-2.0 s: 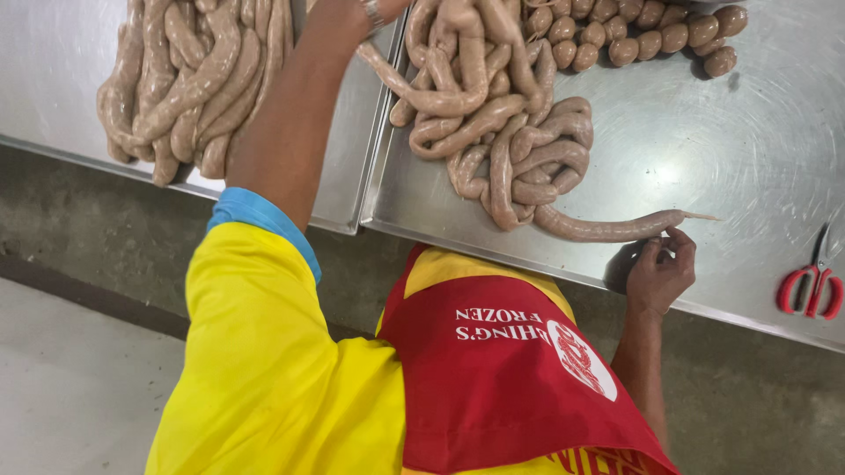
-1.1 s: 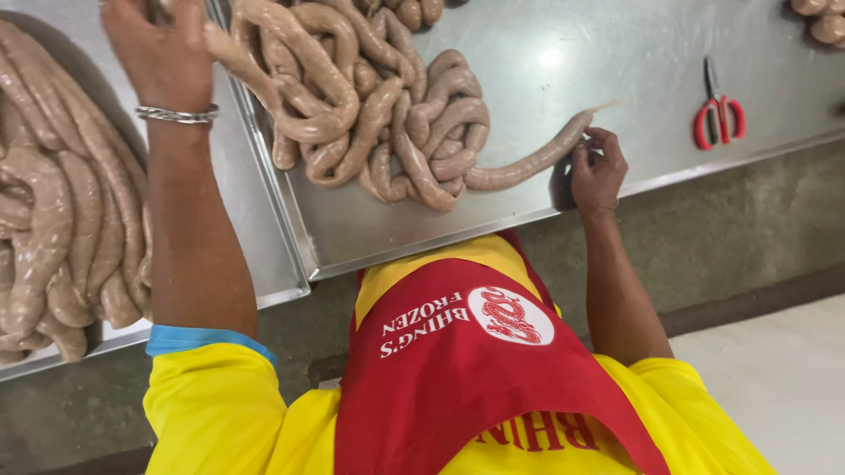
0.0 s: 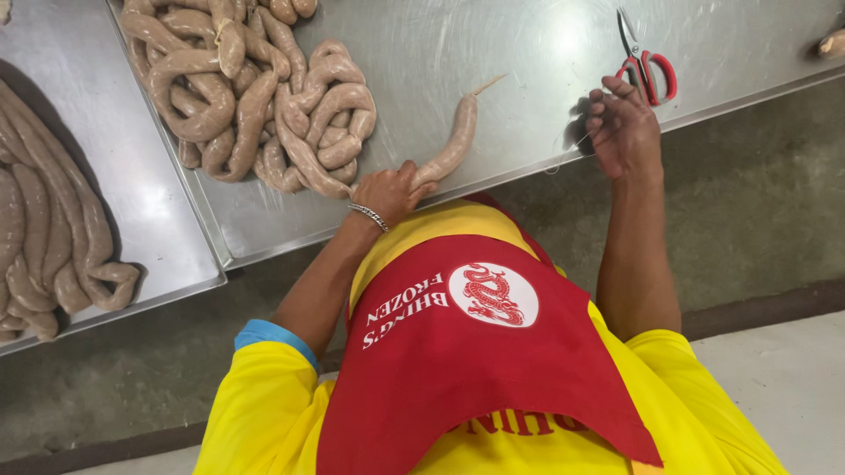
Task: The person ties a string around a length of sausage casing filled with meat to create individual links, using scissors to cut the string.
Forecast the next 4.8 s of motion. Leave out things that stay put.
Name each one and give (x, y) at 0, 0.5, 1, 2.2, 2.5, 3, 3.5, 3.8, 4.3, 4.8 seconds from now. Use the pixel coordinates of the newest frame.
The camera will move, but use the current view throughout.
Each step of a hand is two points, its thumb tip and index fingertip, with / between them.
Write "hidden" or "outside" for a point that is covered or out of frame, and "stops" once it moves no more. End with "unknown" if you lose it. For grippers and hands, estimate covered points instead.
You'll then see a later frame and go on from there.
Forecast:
long pinkish sausage strand: (346, 189) (350, 194) (352, 184) (365, 177) (355, 180) (357, 175) (346, 192) (362, 174) (359, 185) (366, 185)
thin white string: (565, 161) (562, 159) (438, 146) (515, 161) (516, 152) (546, 177) (575, 190) (586, 183) (558, 183) (474, 173)
left hand: (437, 188)/(408, 178) (446, 173)/(429, 137) (428, 200)/(430, 159) (503, 147)/(504, 146) (483, 157)/(491, 156) (468, 160)/(476, 170) (467, 159)/(476, 169) (450, 138)/(462, 147) (456, 143)/(464, 153) (484, 166)/(482, 150)
right hand: (610, 97)/(610, 81) (568, 103)/(586, 80) (458, 177)/(435, 136) (517, 143)/(517, 136) (520, 168)/(525, 133) (609, 174)/(633, 202) (501, 191)/(507, 149) (732, 163)/(709, 168) (580, 185)/(584, 199) (481, 197)/(479, 175)

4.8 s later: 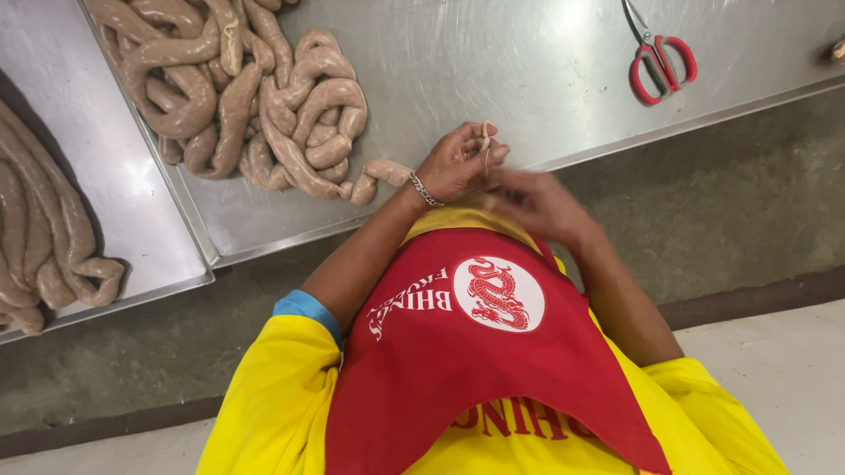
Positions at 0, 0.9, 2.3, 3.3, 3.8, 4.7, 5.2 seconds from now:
long pinkish sausage strand: (374, 173) (386, 170) (370, 176) (377, 179) (428, 180) (397, 145) (391, 134)
thin white string: (487, 161) (571, 186) (494, 176) (636, 156) hidden hidden hidden
left hand: (497, 154)/(494, 136) (491, 161)/(503, 162) (500, 169)/(501, 149) (480, 189)/(470, 121) (443, 195)/(420, 179) (341, 160)/(331, 125) (471, 153)/(466, 139)
right hand: (495, 187)/(493, 163) (495, 236)/(505, 233) (488, 214)/(490, 192) (714, 172)/(710, 201) (476, 165)/(478, 154) (500, 144)/(500, 117) (599, 74)/(594, 57)

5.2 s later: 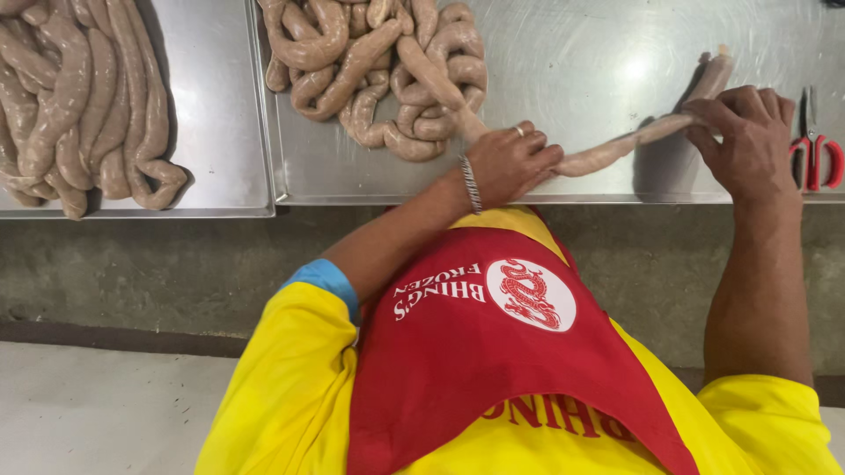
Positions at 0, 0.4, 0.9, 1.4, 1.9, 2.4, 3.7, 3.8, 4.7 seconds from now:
long pinkish sausage strand: (469, 127) (480, 104) (513, 53) (538, 116) (527, 114) (531, 184) (461, 178) (460, 179) (431, 171)
left hand: (548, 168)/(548, 153) (486, 168)/(484, 155) (457, 63)/(475, 52) (531, 131)/(532, 74) (506, 58)/(481, 4) (517, 210)/(515, 175) (443, 181)/(443, 175) (440, 181)/(443, 175) (514, 190)/(518, 174)
right hand: (687, 130)/(689, 113) (480, 135)/(497, 89) (538, 78)/(523, 84) (566, 137)/(554, 131) (537, 176)/(549, 174) (591, 190)/(586, 178) (514, 170)/(522, 159) (511, 164)/(520, 153) (534, 204)/(548, 189)

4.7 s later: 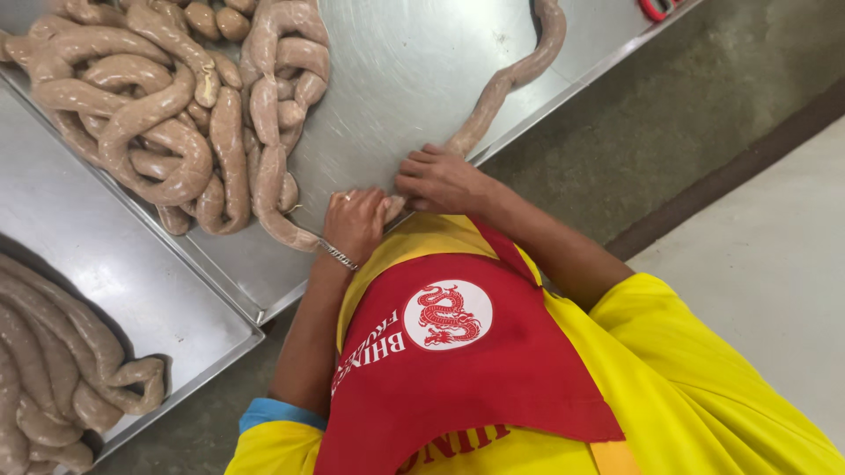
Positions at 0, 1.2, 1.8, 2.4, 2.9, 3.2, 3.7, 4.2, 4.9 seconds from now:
long pinkish sausage strand: (304, 240) (265, 248) (273, 247) (287, 211) (273, 216) (280, 201) (251, 222) (268, 216) (263, 224)
thin white string: hidden hidden hidden (494, 124) (591, 108) (495, 84) (449, 88) (607, 108) (561, 162)
left hand: (387, 199)/(381, 183) (357, 218)/(328, 194) (374, 221)/(336, 179) (378, 175)/(351, 157) (400, 127)/(391, 123) (402, 103)/(417, 113) (419, 101)/(428, 108) (417, 87)/(425, 117) (426, 114)/(412, 96)
right hand: (408, 201)/(409, 181) (354, 216)/(355, 197) (414, 185)/(421, 157) (521, 102)/(533, 105) (695, 68)/(683, 62) (532, 62)/(523, 38) (457, 69)/(433, 19) (754, 96)/(759, 98) (622, 167)/(613, 169)

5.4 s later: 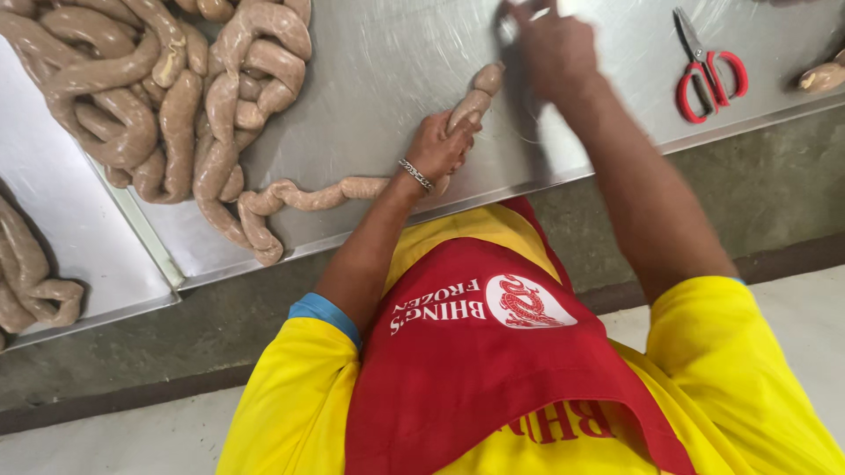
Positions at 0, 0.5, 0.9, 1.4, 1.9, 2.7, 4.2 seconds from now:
long pinkish sausage strand: (291, 194) (291, 201) (283, 221) (286, 198) (279, 198) (293, 198) (313, 197)
thin white string: (526, 135) (691, 154) (695, 223) (512, 117) (732, 133) (640, 138) (583, 160)
left hand: (472, 122)/(474, 134) (460, 109)/(462, 138) (438, 115)/(453, 134) (451, 136)/(445, 133) (431, 123)/(443, 153) (446, 151)/(414, 116) (446, 156)/(431, 141)
right hand: (526, 65)/(510, 22) (787, 186)/(779, 177) (613, 253)/(610, 251) (527, 77)/(527, 38) (791, 166)/(775, 182) (682, 134)/(679, 115) (605, 138)/(624, 93)

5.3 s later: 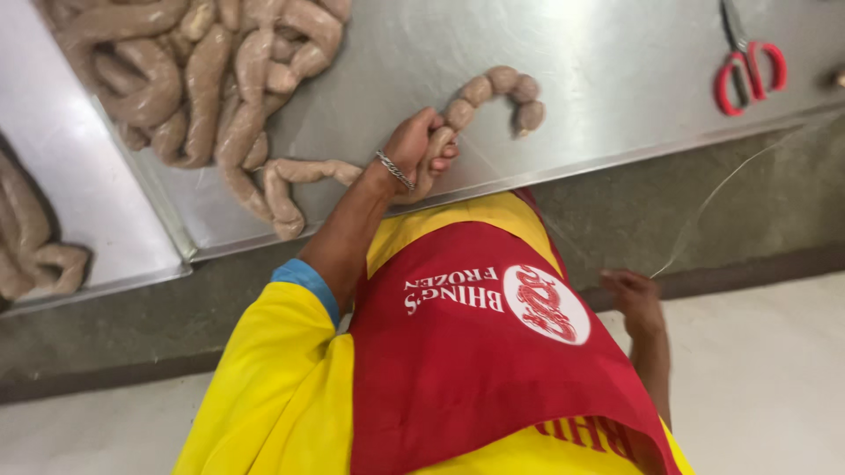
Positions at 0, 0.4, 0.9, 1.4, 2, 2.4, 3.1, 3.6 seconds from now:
long pinkish sausage strand: (310, 170) (328, 155) (318, 156) (337, 156) (320, 156) (309, 148) (311, 165) (320, 156)
thin white string: (687, 231) (544, 157) (596, 161) (656, 166) (759, 138) (755, 159) (746, 201) (685, 98)
left hand: (442, 116)/(453, 139) (447, 152)/(432, 121) (478, 92)/(482, 111) (475, 89)/(482, 114) (462, 103)/(470, 118) (464, 99)/(472, 110) (451, 98)/(456, 108) (470, 113)/(471, 128)
right hand: (615, 272)/(611, 270) (557, 151)/(590, 120) (487, 115)/(456, 89) (733, 174)/(719, 172) (724, 172)/(709, 172) (490, 89)/(463, 49) (630, 234)/(623, 243) (582, 54)/outside

